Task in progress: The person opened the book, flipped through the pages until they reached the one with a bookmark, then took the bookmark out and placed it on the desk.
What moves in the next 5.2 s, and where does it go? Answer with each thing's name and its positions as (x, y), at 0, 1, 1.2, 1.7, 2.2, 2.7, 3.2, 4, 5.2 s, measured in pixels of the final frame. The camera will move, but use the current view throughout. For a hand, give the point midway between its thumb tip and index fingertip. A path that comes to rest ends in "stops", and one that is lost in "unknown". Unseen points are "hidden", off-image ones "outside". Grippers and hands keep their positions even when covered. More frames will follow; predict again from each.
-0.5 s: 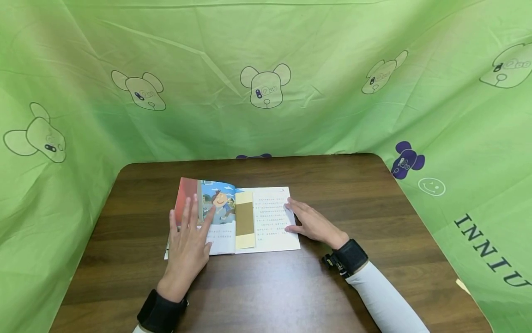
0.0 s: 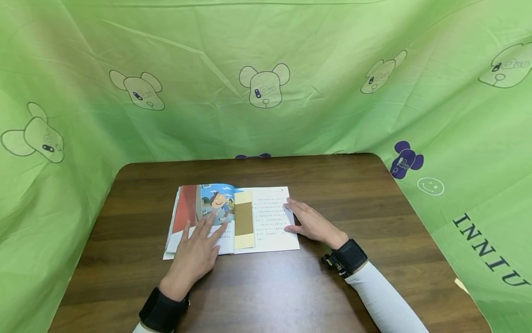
brown and cream bookmark: (244, 219) (244, 219) (244, 219) (244, 219) (242, 219) (243, 218) (253, 217) (283, 215) (324, 214)
right hand: (291, 218) (278, 205) (271, 207) (253, 212) (247, 216) (249, 217) (261, 217) (291, 214) (333, 212)

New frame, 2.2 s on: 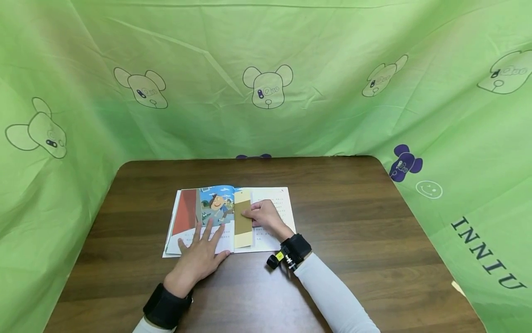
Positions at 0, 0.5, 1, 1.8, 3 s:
brown and cream bookmark: (243, 218) (243, 218) (253, 217) (283, 215) (323, 215)
right hand: (247, 216) (249, 216) (261, 216) (291, 214) (333, 213)

